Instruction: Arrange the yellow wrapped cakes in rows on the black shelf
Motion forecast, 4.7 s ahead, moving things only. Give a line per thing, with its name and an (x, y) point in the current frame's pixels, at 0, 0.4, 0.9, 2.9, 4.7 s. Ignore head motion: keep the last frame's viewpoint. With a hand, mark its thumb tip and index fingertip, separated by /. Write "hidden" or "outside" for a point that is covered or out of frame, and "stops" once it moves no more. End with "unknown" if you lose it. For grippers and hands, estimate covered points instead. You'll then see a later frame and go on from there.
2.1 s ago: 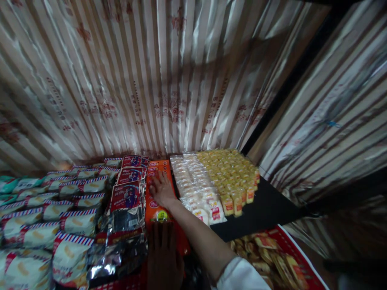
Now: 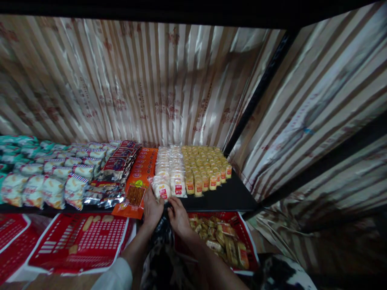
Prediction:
white round rice cracker packet: (161, 190) (164, 190) (165, 191) hidden (171, 189)
left hand: (159, 197)/(151, 185) (160, 190)/(155, 180) (161, 191)/(159, 182) unknown
right hand: (171, 210)/(166, 199) (172, 210)/(166, 201) (174, 211)/(167, 201) (174, 211)/(167, 206) (235, 156)/(228, 156)

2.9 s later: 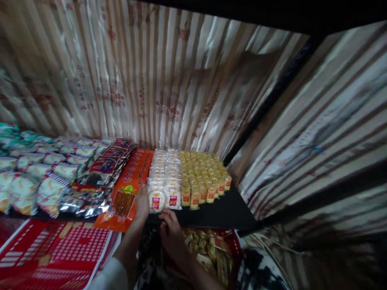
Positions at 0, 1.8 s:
right hand: (165, 224)/(158, 218) (236, 165)/(228, 164)

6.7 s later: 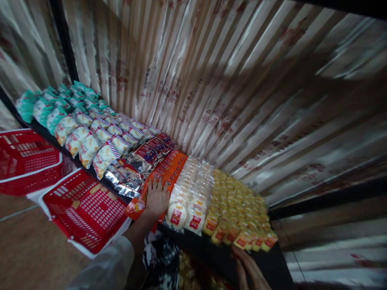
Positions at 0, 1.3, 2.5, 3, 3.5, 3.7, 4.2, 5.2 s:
left hand: (169, 192)/(167, 181) (185, 226)/(182, 211) outside outside unknown
right hand: (236, 264)/(230, 250) outside outside unknown

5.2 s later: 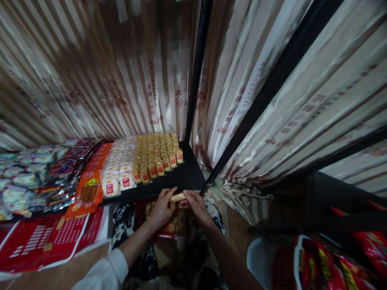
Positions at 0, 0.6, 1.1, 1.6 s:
yellow wrapped cake: (177, 197) (182, 196) (184, 169) (185, 136)
left hand: (172, 205)/(177, 189) (179, 195)/(175, 187) (182, 172)/(182, 170) (179, 140)/(183, 133)
right hand: (183, 191)/(183, 193) (189, 191)/(187, 183) (185, 169)/(185, 165) (187, 135)/(187, 133)

